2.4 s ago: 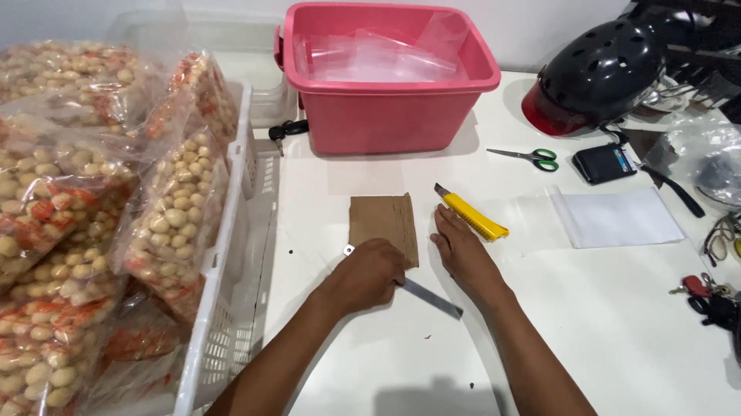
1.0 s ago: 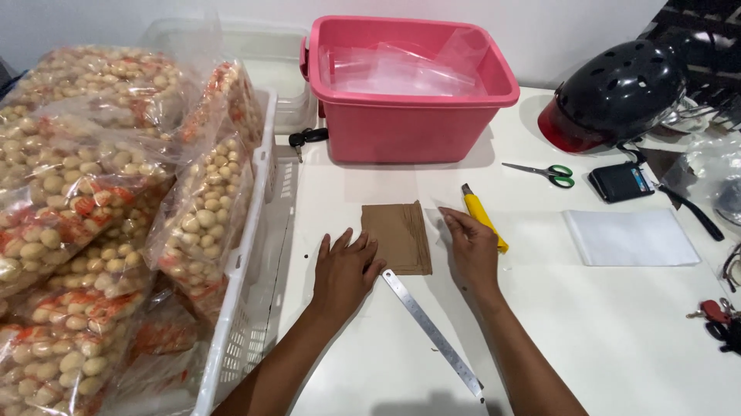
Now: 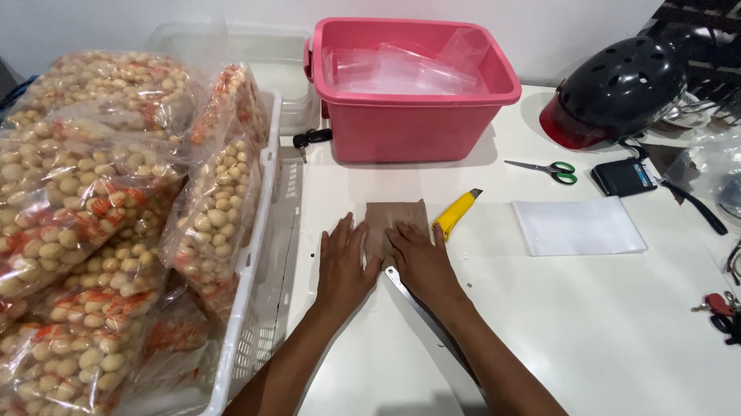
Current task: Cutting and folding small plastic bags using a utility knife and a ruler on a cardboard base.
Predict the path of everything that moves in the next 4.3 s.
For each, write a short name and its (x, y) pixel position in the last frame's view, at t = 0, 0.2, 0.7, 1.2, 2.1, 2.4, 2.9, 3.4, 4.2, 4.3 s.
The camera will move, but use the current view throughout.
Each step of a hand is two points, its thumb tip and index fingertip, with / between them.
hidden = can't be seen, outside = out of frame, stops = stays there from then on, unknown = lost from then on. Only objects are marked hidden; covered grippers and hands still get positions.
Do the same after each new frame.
yellow utility knife: (456, 214) (456, 214) (456, 214) (476, 211) (515, 221) (537, 223) (589, 225) (585, 224) (570, 223) (570, 225)
folded stack of plastic tubing: (577, 228) (574, 226) (574, 226) (574, 226) (589, 229) (606, 227) (644, 225) (682, 221) stops
left hand: (379, 257)/(364, 223) (383, 257)/(372, 235) (381, 253)/(367, 234) (379, 254)/(374, 232) (384, 255)/(382, 239) (384, 256)/(382, 240) (386, 256)/(380, 239) stops
right hand: (393, 250)/(387, 233) (391, 252)/(387, 232) (433, 253)/(428, 236) (466, 244)/(469, 223) (508, 243)/(512, 226) (536, 249)/(541, 233) (595, 251)/(598, 236) (582, 247)/(594, 234) (575, 248)/(581, 236) (574, 249)/(581, 237)

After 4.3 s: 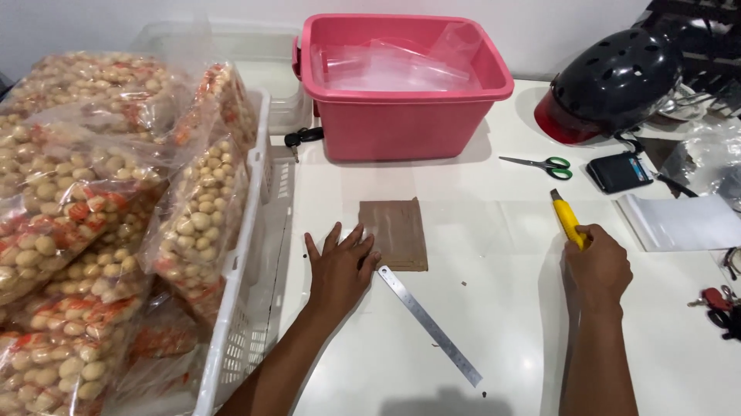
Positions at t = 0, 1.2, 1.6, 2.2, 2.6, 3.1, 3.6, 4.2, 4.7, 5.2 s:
steel ruler: (428, 324) (439, 328) (443, 269) (418, 240) stops
yellow utility knife: (568, 221) (577, 225) (577, 225) (577, 225) (577, 225) (577, 225) (577, 225) (564, 217) (444, 220) (433, 220)
left hand: (375, 255)/(373, 242) (378, 259)/(375, 242) (385, 264)/(374, 242) (387, 263)/(373, 240) (382, 266)/(371, 241) (409, 250)/(411, 222) (415, 251)/(414, 219) (422, 260)/(414, 219) stops
right hand: (572, 245)/(580, 233) (449, 350)/(456, 332) (461, 280)/(458, 287) (426, 247)/(416, 238) (420, 251)/(418, 243) (420, 255)/(418, 238) (422, 262)/(412, 238) (564, 234)/(568, 213) (447, 238)/(442, 207) (441, 240)/(439, 213)

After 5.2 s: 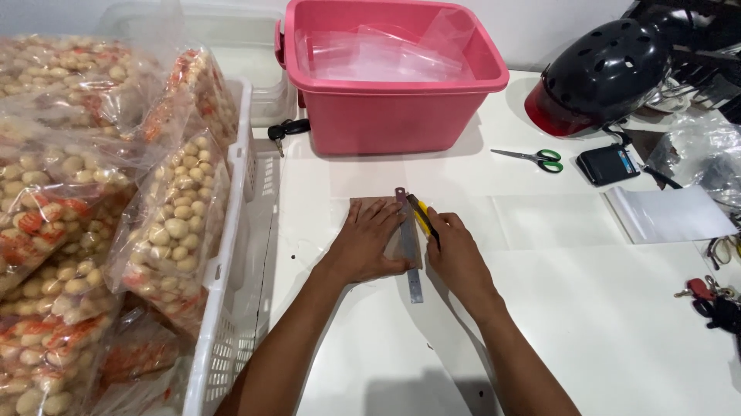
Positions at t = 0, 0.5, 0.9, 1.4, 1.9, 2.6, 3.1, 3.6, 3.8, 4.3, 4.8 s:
steel ruler: (409, 243) (408, 243) (409, 243) (408, 243) (406, 243) (405, 243) (405, 245) (402, 255) (398, 256) (407, 265) (407, 265)
yellow utility knife: (426, 220) (428, 208) (423, 202) (439, 281) (426, 212) (433, 285) (467, 201) (496, 203) stops
left hand: (416, 264)/(407, 216) (414, 265)/(406, 215) (416, 267)/(405, 216) (411, 269)/(403, 214) (411, 269)/(402, 216) (411, 269)/(400, 213) (417, 267)/(398, 207) (397, 243)/(398, 215) (388, 239)/(400, 221) (390, 243)/(398, 223) (404, 251)/(401, 220)
right hand: (433, 238)/(430, 210) (432, 220)/(426, 202) (427, 212)/(426, 205) (457, 295)/(456, 305) (431, 220)/(426, 205) (447, 298)/(428, 287) (443, 220)/(459, 201) (455, 230)/(481, 208) (456, 233)/(481, 208) (460, 238)/(485, 208) (462, 229)/(486, 209)

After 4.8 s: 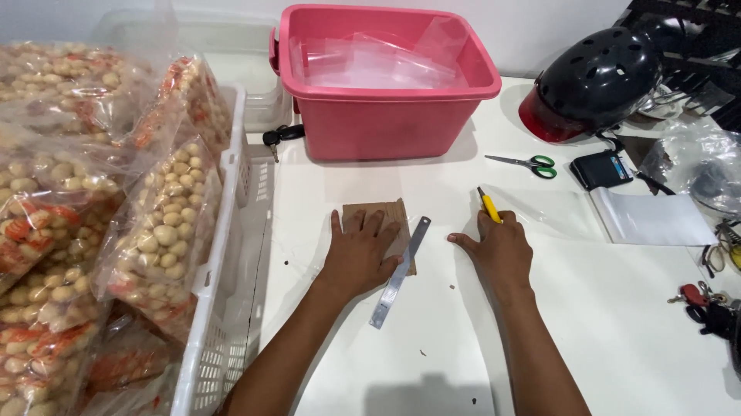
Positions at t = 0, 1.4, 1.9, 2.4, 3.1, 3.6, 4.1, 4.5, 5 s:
yellow utility knife: (491, 209) (413, 245) (454, 216) (460, 213) (475, 208) (469, 221) stops
small clear plastic bag: (365, 229) (363, 231) (361, 232) (361, 231) (353, 231) (369, 238) (403, 238) (395, 238) (386, 227)
left hand: (397, 257)/(395, 226) (396, 253)/(392, 222) (390, 253)/(390, 225) (387, 259)/(387, 230) (384, 234)/(380, 205) (399, 248)/(417, 222) (372, 246)/(344, 205) (371, 249)/(372, 236) (353, 228)/(361, 227)
right hand: (455, 235)/(479, 215) (425, 274)/(414, 241) (438, 239)/(446, 229) (442, 239)/(450, 221) (470, 235)/(465, 214) (398, 249)/(398, 228) (425, 236)/(416, 235) (427, 234)/(419, 231) (427, 230)/(426, 224)

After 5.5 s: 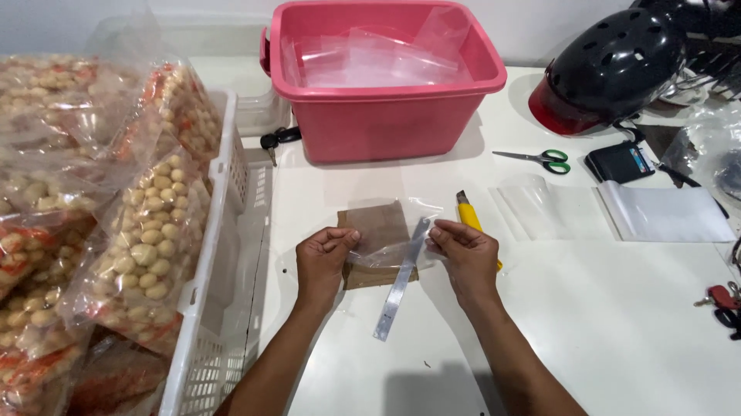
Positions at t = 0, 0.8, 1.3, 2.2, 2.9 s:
small clear plastic bag: (394, 235) (385, 243) (396, 254) stops
left hand: (357, 234)/(357, 231) (340, 228)/(338, 220) (355, 241)/(362, 242) (377, 247)/(373, 241) (377, 242)/(376, 240)
right hand: (433, 231)/(435, 221) (433, 266)/(423, 268) (418, 273)/(417, 231) (423, 269)/(425, 223) (428, 242)/(442, 212)

